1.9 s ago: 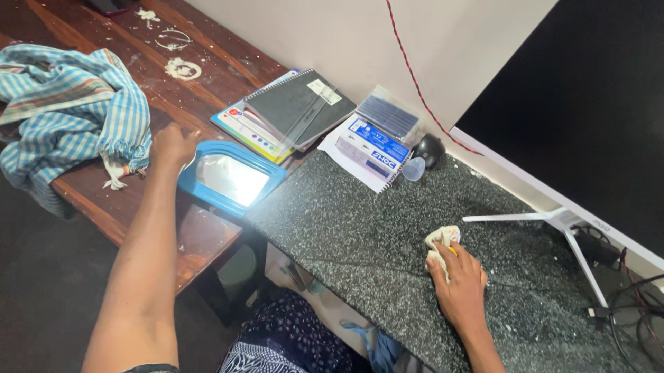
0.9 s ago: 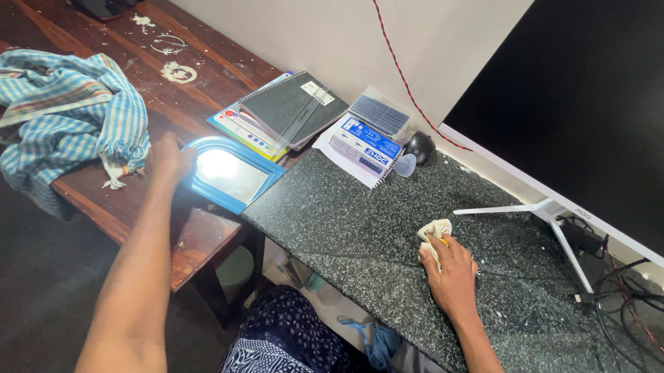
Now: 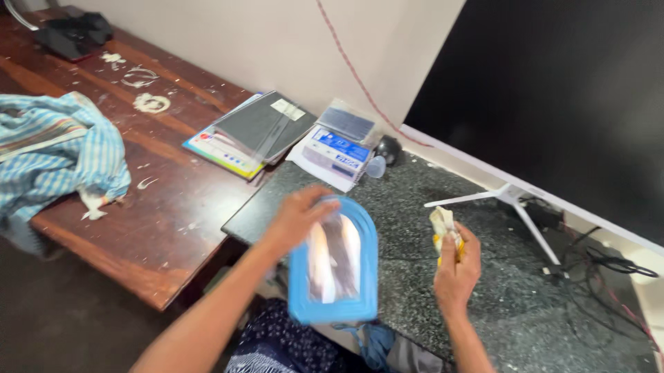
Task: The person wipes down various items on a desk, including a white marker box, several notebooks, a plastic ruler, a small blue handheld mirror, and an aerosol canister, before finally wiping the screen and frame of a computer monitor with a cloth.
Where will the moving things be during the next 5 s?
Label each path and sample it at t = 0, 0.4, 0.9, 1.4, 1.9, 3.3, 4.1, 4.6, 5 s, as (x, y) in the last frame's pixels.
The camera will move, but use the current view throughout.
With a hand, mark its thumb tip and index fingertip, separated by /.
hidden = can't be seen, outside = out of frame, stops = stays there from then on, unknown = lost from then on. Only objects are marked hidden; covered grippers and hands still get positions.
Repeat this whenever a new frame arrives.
blue-framed handheld mirror: (334, 261) (372, 294) (365, 301) (370, 303) (368, 304) (167, 170) (139, 221) stops
white and yellow wiping cloth: (446, 232) (354, 289) (368, 270) (379, 279) (375, 280) (476, 298) (473, 309) (475, 308) (437, 346)
mint green aerosol canister: (303, 286) (303, 286) (303, 286) (303, 286) (303, 286) (303, 286) (303, 286) (314, 286) (335, 341)
left hand: (331, 203)/(333, 193) (373, 239)/(373, 237) (374, 239)/(374, 236) (377, 241)/(374, 239) (377, 241)/(374, 239) (161, 154)/(131, 157) (276, 287)/(266, 276) (323, 287)/(317, 271) (335, 348)/(332, 316)
right hand: (440, 240)/(446, 226) (357, 314)/(355, 288) (373, 288)/(366, 269) (382, 279)/(385, 276) (377, 283)/(378, 278) (481, 307)/(480, 298) (463, 315)/(478, 294) (473, 313)/(479, 299) (442, 353)/(453, 331)

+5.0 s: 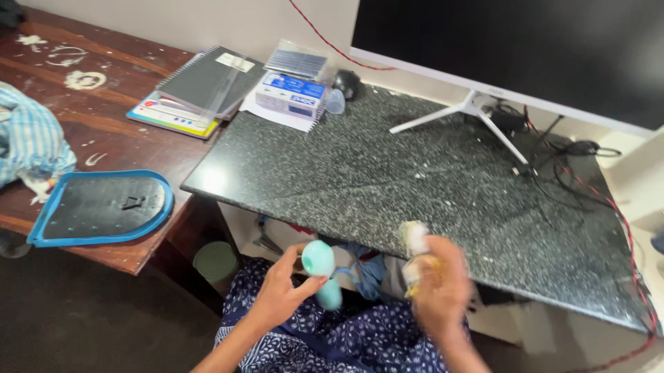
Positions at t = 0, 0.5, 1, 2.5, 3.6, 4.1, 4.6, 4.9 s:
white and yellow wiping cloth: (415, 255) (345, 315) (364, 347) hidden (443, 193) (478, 159) (434, 212) (422, 239)
mint green aerosol canister: (323, 274) (337, 308) (341, 305) (468, 191) (458, 157) (457, 158) (448, 163) (437, 172)
left hand: (323, 278)/(316, 252) (333, 272)/(343, 271) (347, 274)/(341, 269) (500, 218)/(456, 155) (438, 215)/(427, 172) (445, 213)/(435, 181) (429, 224)/(430, 196) (426, 221)/(420, 193)
right hand: (420, 260)/(427, 238) (326, 329)/(356, 272) (348, 363)/(348, 322) (418, 233)/(438, 206) (417, 181)/(451, 148) (423, 158)/(513, 131) (421, 174)/(477, 127) (407, 183)/(453, 147)

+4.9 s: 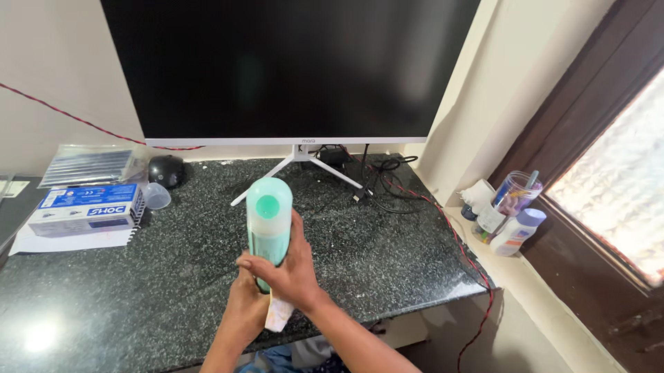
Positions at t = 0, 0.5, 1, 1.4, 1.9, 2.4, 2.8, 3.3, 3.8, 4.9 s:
white and yellow wiping cloth: (278, 312) (293, 313) (228, 280) (290, 268) (268, 244) (345, 259) (343, 259) (334, 264) (332, 257) (341, 271)
mint green aerosol canister: (269, 232) (265, 223) (238, 229) (267, 214) (241, 233) (232, 228) (349, 186) (520, 231) (533, 237) (556, 242)
left hand: (285, 278)/(271, 250) (277, 275)/(244, 246) (267, 287)/(264, 260) (281, 285)/(260, 258) (275, 282)/(255, 250) (278, 279)/(252, 252) (410, 254)/(388, 225) (542, 283)/(529, 239) (541, 278)/(526, 240) (479, 276)/(465, 260)
right hand: (238, 261)/(275, 201) (297, 255)/(301, 231) (193, 280)/(222, 196) (272, 264)/(268, 229) (258, 270)/(260, 221) (350, 274)/(348, 252) (348, 271)/(350, 246) (345, 274)/(346, 257) (340, 273)/(340, 265) (352, 283)/(344, 253)

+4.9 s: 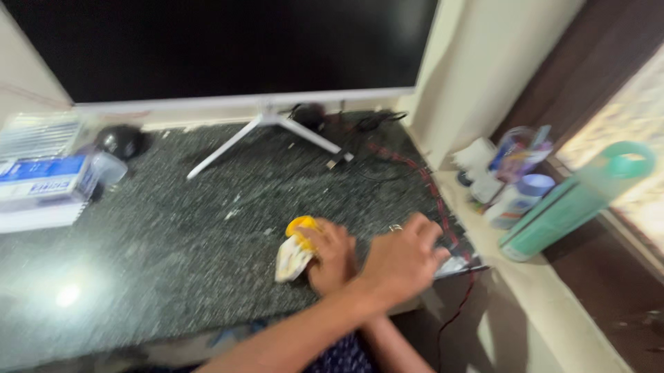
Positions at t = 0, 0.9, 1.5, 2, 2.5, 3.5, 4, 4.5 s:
white and yellow wiping cloth: (297, 247) (324, 217) (223, 215) (220, 216) (221, 221) (222, 219) (221, 230) (264, 234)
left hand: (445, 257)/(432, 238) (191, 207)/(181, 198) (173, 196)/(181, 194) (170, 204)/(186, 202) outside/(2, 176) (94, 156)/(90, 153) (45, 115)/(43, 113) (67, 125)/(57, 122)
right hand: (310, 259)/(299, 228) (325, 206)/(335, 191) (223, 234)/(225, 213) (221, 227)/(225, 213) (224, 227)/(223, 207) (219, 227)/(228, 214) (217, 241)/(224, 225) (273, 240)/(269, 219)

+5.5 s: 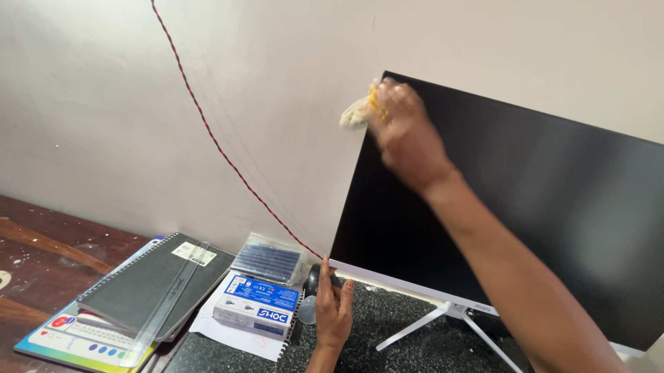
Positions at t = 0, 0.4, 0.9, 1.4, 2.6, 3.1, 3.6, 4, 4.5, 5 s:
white and yellow wiping cloth: (364, 108) (354, 161) (346, 216) (400, 85) outside outside (440, 153) (405, 112) (352, 209) (374, 299)
right hand: (381, 128)/(372, 111) (360, 179)/(359, 177) (340, 238)/(335, 233) (416, 101)/(406, 76) outside outside (438, 191)/(450, 162) (410, 143)/(406, 107) (367, 221)/(354, 200) (401, 299)/(379, 289)

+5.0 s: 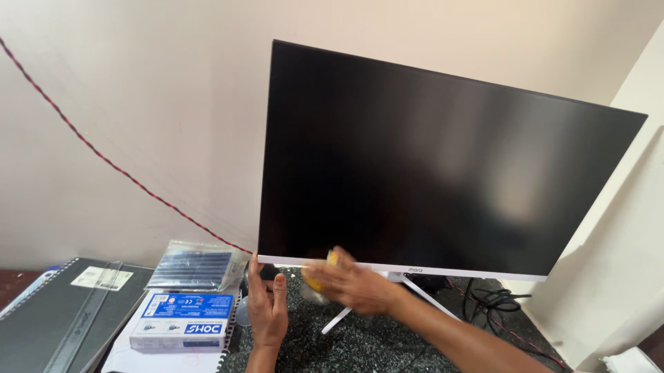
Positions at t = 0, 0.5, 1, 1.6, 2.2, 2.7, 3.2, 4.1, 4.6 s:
white and yellow wiping cloth: (319, 279) (359, 329) (372, 251) (409, 214) (394, 260) (488, 267) (578, 177) (312, 127) (269, 241)
right hand: (345, 272)/(322, 268) (377, 288)/(369, 263) (394, 270)/(388, 258) (414, 238)/(409, 217) (401, 283)/(394, 268) (485, 272)/(497, 261) (549, 190)/(576, 170) (332, 151)/(312, 122) (288, 261)/(268, 258)

